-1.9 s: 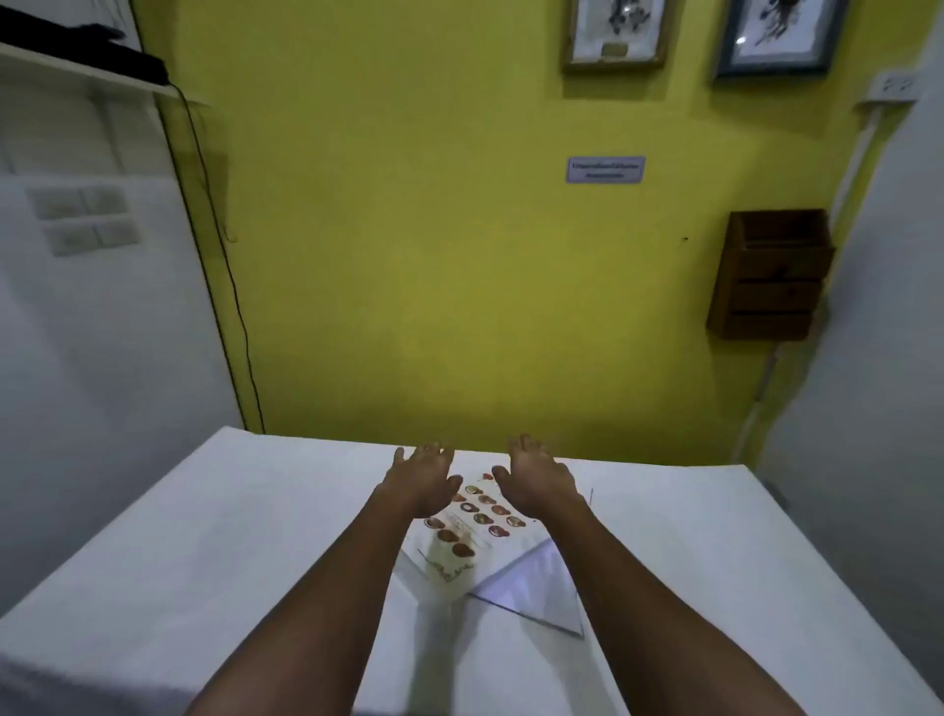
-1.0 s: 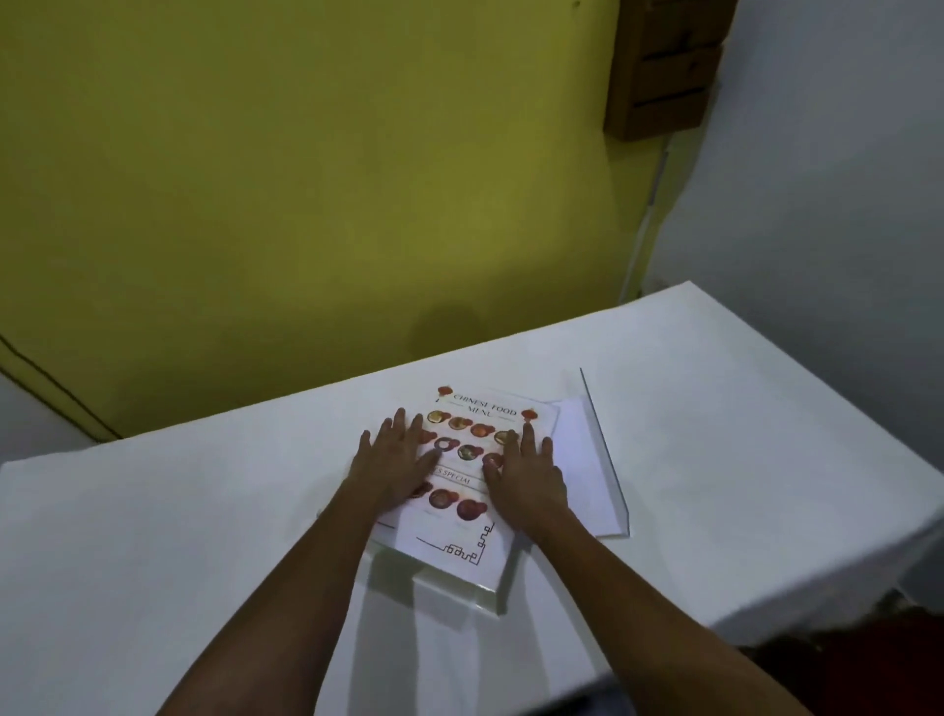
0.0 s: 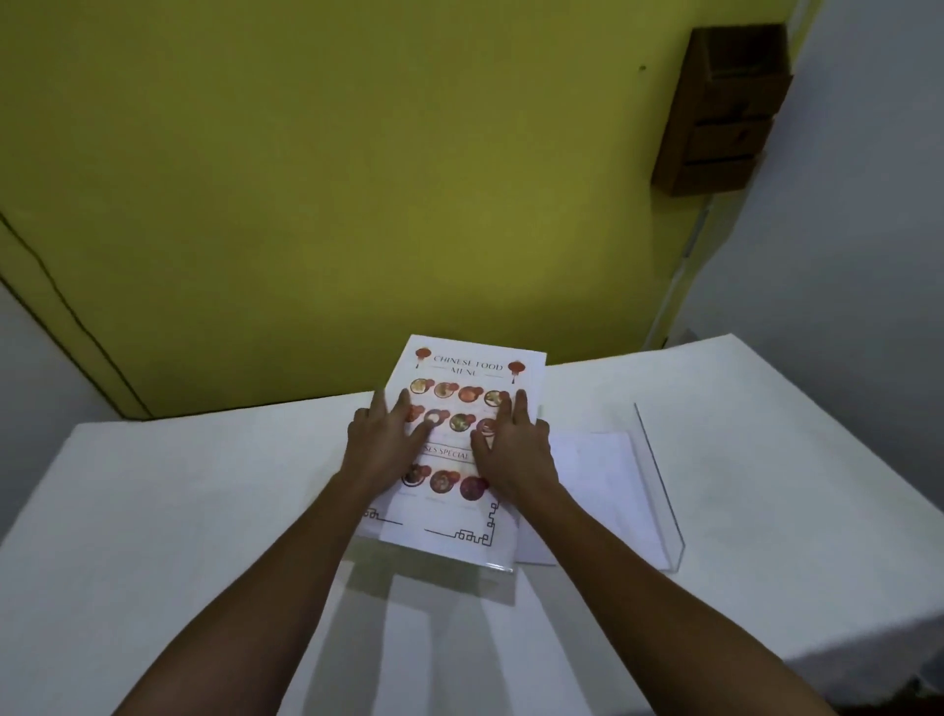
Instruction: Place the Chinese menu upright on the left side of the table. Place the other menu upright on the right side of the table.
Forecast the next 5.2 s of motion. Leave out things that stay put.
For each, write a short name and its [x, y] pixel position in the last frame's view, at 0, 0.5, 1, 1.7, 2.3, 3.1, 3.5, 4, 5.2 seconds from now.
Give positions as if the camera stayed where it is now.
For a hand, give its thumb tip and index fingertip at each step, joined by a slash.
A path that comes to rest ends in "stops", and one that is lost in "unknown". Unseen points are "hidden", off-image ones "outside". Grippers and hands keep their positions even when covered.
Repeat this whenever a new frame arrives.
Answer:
Chinese food menu in acrylic stand: [451, 443] [326, 385] [316, 388] [317, 399] stops
Thai food menu in acrylic stand: [587, 495] [587, 495] [587, 495] [587, 495] [587, 495] [587, 495] [550, 487] [558, 459] [598, 410]
left hand: [431, 418]/[404, 389] [328, 414]/[260, 357] [314, 411]/[257, 383] [321, 442]/[247, 399] [441, 521]/[419, 475] [502, 541]/[473, 507] [486, 504]/[458, 476] [460, 436]/[460, 425] [607, 412]/[538, 383]
right hand: [477, 429]/[508, 391] [349, 379]/[378, 329] [363, 389]/[371, 346] [367, 420]/[372, 362] [479, 517]/[479, 464] [526, 555]/[550, 503] [524, 554]/[548, 502] [559, 545]/[552, 490] [729, 395]/[750, 346]

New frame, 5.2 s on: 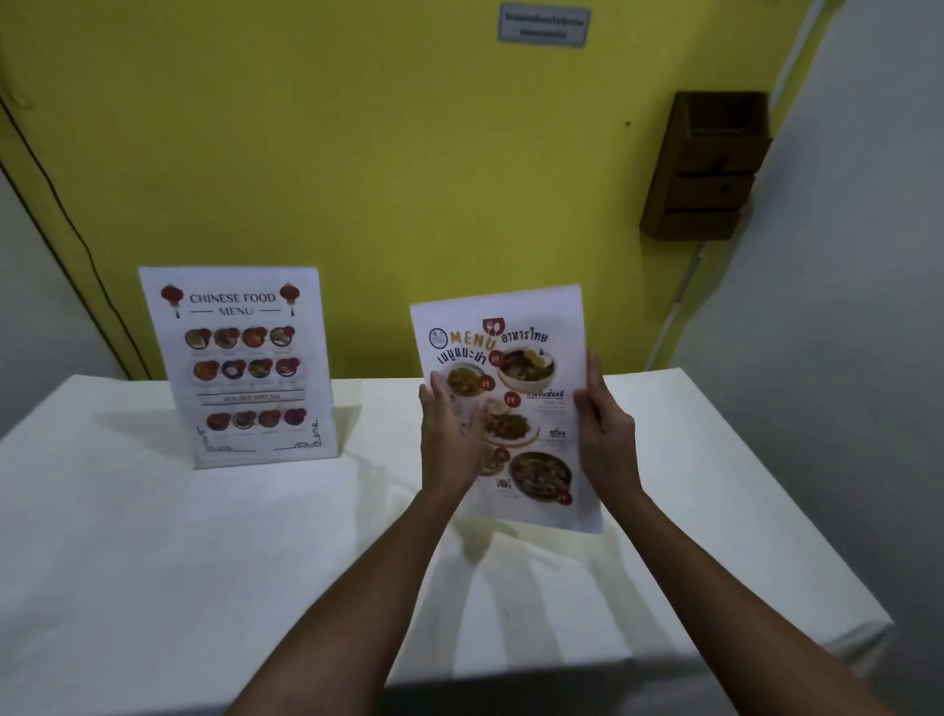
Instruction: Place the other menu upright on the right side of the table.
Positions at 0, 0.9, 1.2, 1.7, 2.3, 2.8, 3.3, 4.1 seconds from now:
Thai food menu in acrylic stand: [510, 410] [474, 361] [431, 350] [432, 360] [436, 364] [437, 362] [434, 360] [459, 353]
left hand: [485, 399]/[434, 369] [436, 356]/[385, 321] [396, 345]/[347, 314] [400, 363]/[354, 331] [408, 380]/[355, 346] [403, 402]/[369, 362] [417, 399]/[374, 355] [442, 381]/[391, 343]
right hand: [582, 391]/[598, 348] [534, 351]/[560, 314] [485, 341]/[510, 305] [483, 356]/[510, 319] [474, 385]/[505, 334] [467, 397]/[492, 343] [470, 393]/[487, 339] [485, 375]/[512, 327]

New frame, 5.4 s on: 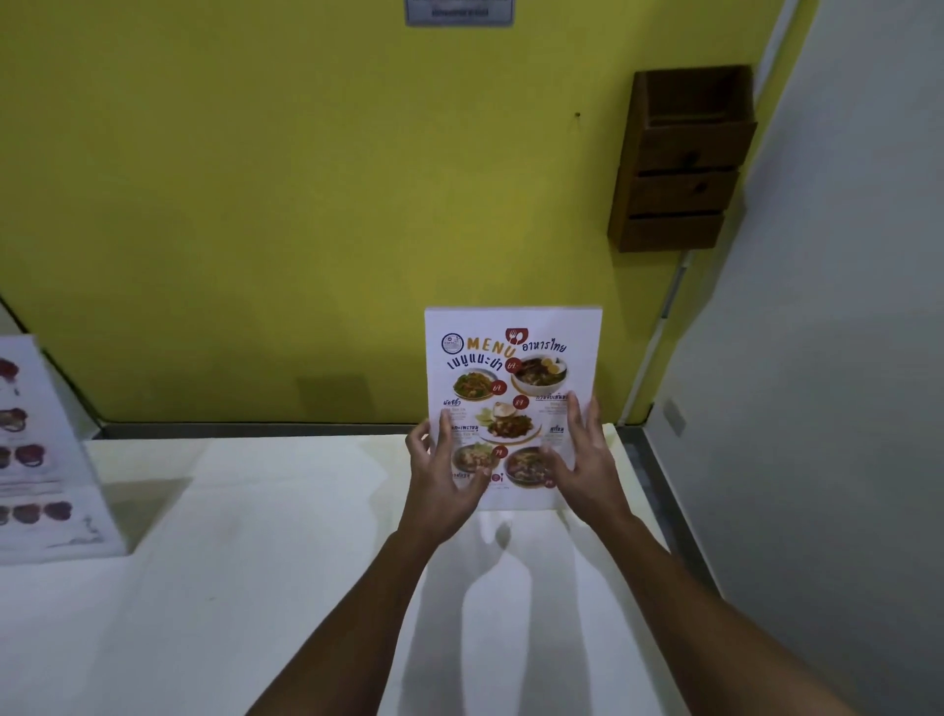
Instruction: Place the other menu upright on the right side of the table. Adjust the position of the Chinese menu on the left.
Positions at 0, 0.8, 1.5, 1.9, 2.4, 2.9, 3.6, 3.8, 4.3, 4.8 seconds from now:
Chinese food menu in acrylic stand: [29, 461] [29, 461] [29, 461] [29, 461] [29, 461] [29, 461] [26, 454] [34, 451] outside outside
left hand: [488, 467]/[442, 409] [485, 475]/[444, 423] [467, 482]/[441, 423] [372, 530]/[359, 475] [101, 547]/[98, 488] outside outside outside outside outside
right hand: [541, 442]/[572, 390] [540, 464]/[566, 410] [541, 455]/[566, 405] [437, 507]/[441, 449] [197, 524]/[218, 462] [65, 526]/[88, 452] [40, 490]/[65, 420] [28, 487]/[74, 423] outside/[15, 386] outside

